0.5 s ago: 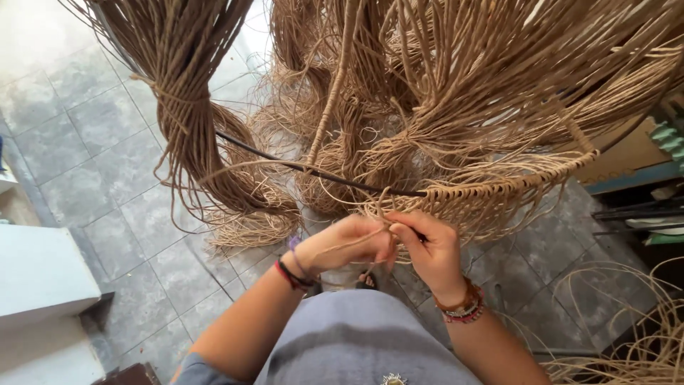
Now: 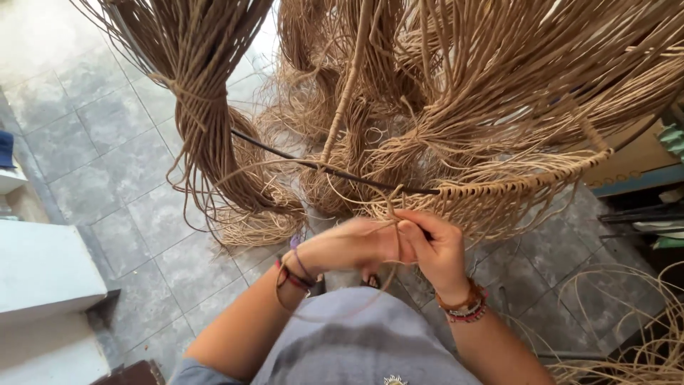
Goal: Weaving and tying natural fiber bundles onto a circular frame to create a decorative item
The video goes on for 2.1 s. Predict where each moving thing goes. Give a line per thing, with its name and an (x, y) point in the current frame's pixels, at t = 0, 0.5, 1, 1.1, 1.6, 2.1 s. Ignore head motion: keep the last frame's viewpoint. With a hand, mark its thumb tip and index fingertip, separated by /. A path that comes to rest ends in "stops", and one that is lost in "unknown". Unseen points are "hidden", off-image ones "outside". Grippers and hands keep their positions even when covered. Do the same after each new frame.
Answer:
long tan fiber strand: (374, 298) (270, 244) (245, 238) (253, 243) (303, 227) (299, 235)
left hand: (410, 245)/(392, 261) (382, 284)/(370, 293) (401, 249)/(397, 274) (374, 288)/(363, 292) (398, 244)/(392, 270) (360, 258)/(357, 249)

